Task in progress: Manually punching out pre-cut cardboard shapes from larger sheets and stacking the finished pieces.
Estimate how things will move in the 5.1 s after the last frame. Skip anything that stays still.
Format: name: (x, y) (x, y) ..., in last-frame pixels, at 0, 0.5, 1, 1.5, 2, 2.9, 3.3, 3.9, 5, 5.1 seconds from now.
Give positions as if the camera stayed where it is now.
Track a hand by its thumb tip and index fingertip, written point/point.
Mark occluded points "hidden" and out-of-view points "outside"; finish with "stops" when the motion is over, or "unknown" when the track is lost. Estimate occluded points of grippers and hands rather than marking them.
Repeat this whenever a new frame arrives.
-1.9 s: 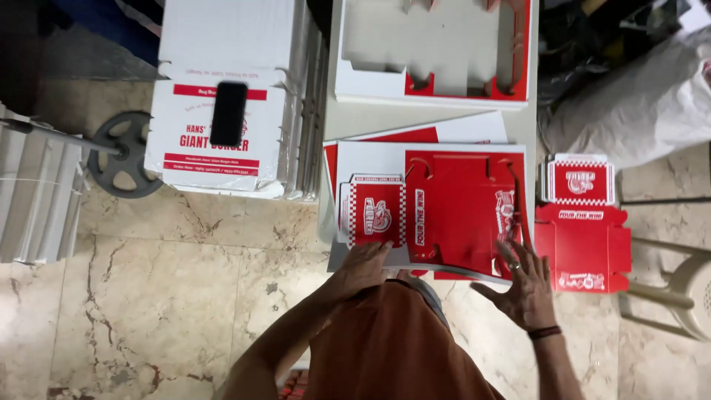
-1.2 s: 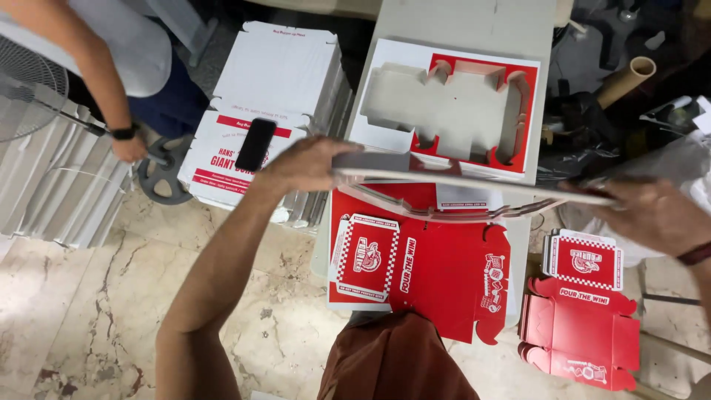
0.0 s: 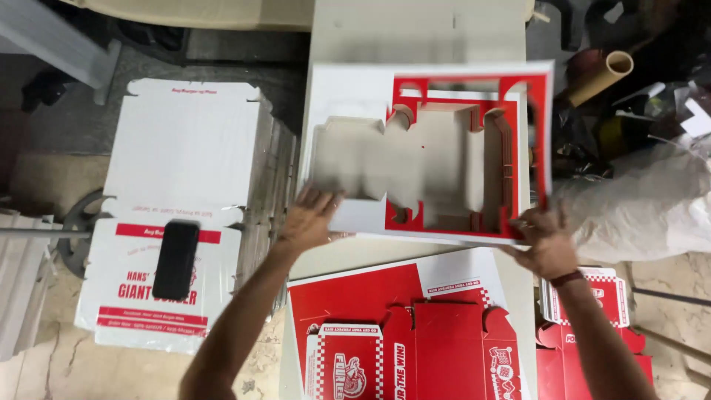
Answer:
red and white cardboard offcut frame: (428, 153) (418, 162) (421, 163) (437, 152) (423, 160) (431, 157) (441, 146) (437, 152) (416, 159) (417, 161)
left hand: (346, 238)/(342, 190) (332, 241)/(345, 203) (315, 175)/(309, 160) (308, 180)/(313, 170) (314, 175)/(307, 155) (312, 169)/(311, 160) (316, 144)/(321, 137) (319, 169)/(312, 146) (314, 158)/(293, 145) (331, 176)/(293, 143)
right hand: (500, 244)/(510, 220) (491, 251)/(497, 235) (519, 190)/(533, 193) (545, 169)/(551, 169) (513, 193)/(533, 197) (534, 171)/(541, 177) (544, 149)/(548, 142) (539, 163)/(549, 167) (512, 181)/(532, 173) (515, 187)/(545, 170)

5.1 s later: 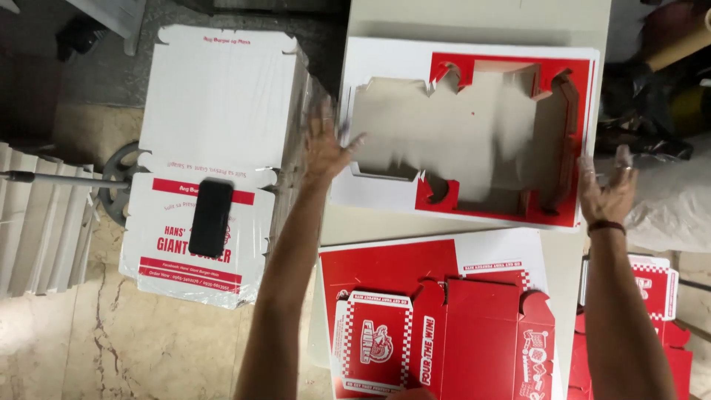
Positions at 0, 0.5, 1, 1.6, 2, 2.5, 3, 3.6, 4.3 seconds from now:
red and white cardboard offcut frame: (467, 131) (462, 128) (462, 123) (464, 127) (469, 126) (494, 82) (469, 127) (464, 128) (467, 139)
left hand: (369, 144)/(330, 104) (361, 207)/(383, 174) (357, 134)/(334, 111) (349, 132)/(338, 126) (342, 123)/(341, 134) (345, 61)/(339, 79) (366, 135)/(324, 99) (360, 206)/(384, 172) (349, 173)/(313, 146)
right hand: (579, 167)/(617, 149) (548, 233)/(555, 217) (566, 163)/(600, 167) (574, 173)/(586, 162) (586, 151)/(597, 152) (649, 106)/(655, 99) (568, 167)/(615, 147) (544, 228)/(547, 211) (593, 226)/(618, 223)

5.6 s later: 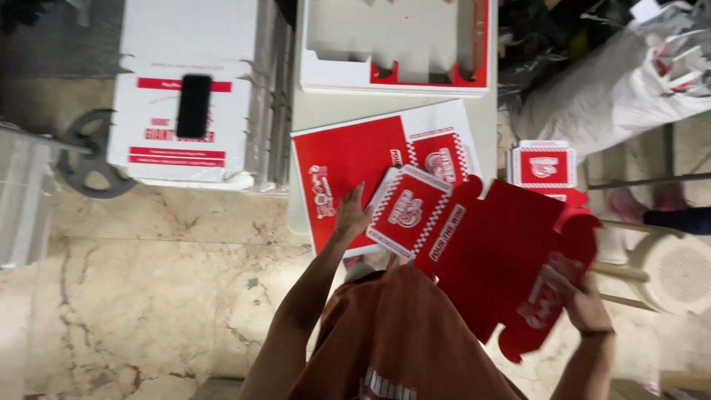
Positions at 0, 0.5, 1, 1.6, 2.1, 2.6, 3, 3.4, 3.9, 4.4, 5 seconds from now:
red die-cut box blanks: (483, 253) (689, 246) (572, 188) (551, 205) (548, 211) (542, 214) stops
red and white pre-cut cardboard sheet: (383, 169) (386, 175) (388, 172) (388, 172) (388, 172) (392, 180) (386, 183) (382, 180) (422, 132) (390, 186) (383, 188)
left hand: (373, 205)/(361, 182) (388, 219)/(378, 197) (360, 269)/(332, 257) (340, 321)/(315, 309) (332, 273)/(301, 272) (314, 245)/(315, 244) (301, 239)/(306, 240) (284, 224)/(278, 201) (251, 80)/(266, 92) (300, 230)/(287, 213) (442, 210)/(429, 172)
right hand: (550, 273)/(553, 258) outside (599, 233)/(601, 240) (584, 238)/(584, 244) (540, 245)/(539, 247) (472, 222)/(484, 223) (464, 241)/(469, 243) (496, 227)/(504, 204) (569, 103)/(537, 138) (475, 238)/(481, 229) (460, 232)/(462, 238)

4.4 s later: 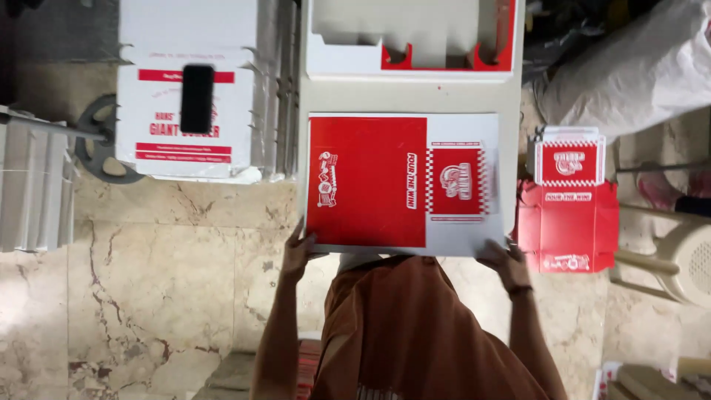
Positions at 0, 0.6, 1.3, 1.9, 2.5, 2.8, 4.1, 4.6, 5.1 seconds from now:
red and white pre-cut cardboard sheet: (404, 183) (398, 183) (406, 183) (409, 182) (411, 174) (413, 176) (416, 179) (413, 173) (438, 210)
left hand: (311, 232)/(298, 213) (459, 208)/(447, 168) (429, 205)/(443, 168) (431, 205)/(445, 169) (414, 231)/(437, 192) (421, 232)/(443, 192) (348, 213)/(378, 208) (368, 180)/(375, 157) (367, 195)/(363, 194)
right hand: (493, 241)/(500, 229) (478, 232)/(479, 237) (484, 134)/(484, 146) (506, 123)/(516, 125) (432, 226)/(430, 226) (436, 228)/(434, 232) (337, 251)/(356, 246) (346, 248)/(347, 243) (420, 279)/(424, 293)

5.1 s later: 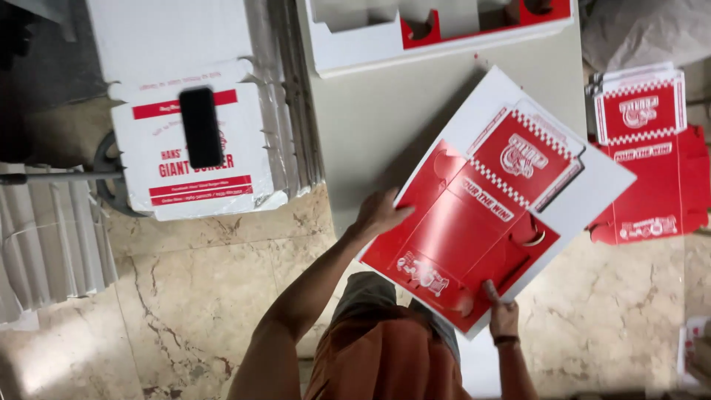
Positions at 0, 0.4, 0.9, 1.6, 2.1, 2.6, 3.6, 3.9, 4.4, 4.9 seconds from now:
red and white pre-cut cardboard sheet: (494, 202) (542, 235) (442, 195) (427, 181) (437, 175) (438, 171) (443, 175) (446, 175) (455, 179) (487, 164)
left hand: (411, 202)/(405, 200) (426, 252)/(432, 250) (440, 277)/(441, 277) (519, 245)/(522, 217) (530, 201)/(541, 174) (504, 227)/(528, 196) (429, 237)/(447, 191) (451, 226)/(444, 188) (401, 269)/(398, 227) (397, 215)/(395, 196)
right hand: (484, 282)/(491, 297) (510, 260)/(512, 261) (530, 164)/(551, 165) (557, 230)/(532, 239) (551, 223)/(539, 245) (539, 221)/(533, 230) (436, 238)/(434, 254) (454, 248)/(448, 253) (490, 267)/(498, 251) (602, 174)/(589, 161)

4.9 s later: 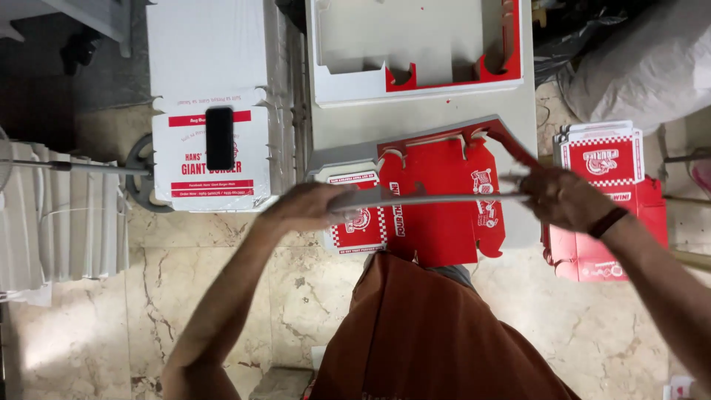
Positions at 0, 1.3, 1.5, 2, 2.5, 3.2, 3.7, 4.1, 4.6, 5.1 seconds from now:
red and white pre-cut cardboard sheet: (428, 183) (408, 194) (409, 196) (419, 192) (427, 185) outside (416, 5) (418, 14) (421, 39) (421, 39)
left hand: (350, 212)/(354, 200) (326, 214)/(309, 201) (325, 210)/(323, 206) (324, 211)/(324, 210) (309, 198)/(309, 197) (301, 5)/outside (351, 97)/(343, 41) (341, 97)/(357, 64) (344, 194)/(309, 181) (316, 213)/(310, 201)
right hand: (523, 201)/(514, 190) (502, 213)/(512, 203) (500, 190)/(513, 190) (506, 182)/(514, 182) (530, 160)/(534, 145) outside (500, 73)/(514, 27) (503, 91)/(505, 79) (495, 189)/(513, 179) (463, 192)/(468, 198)

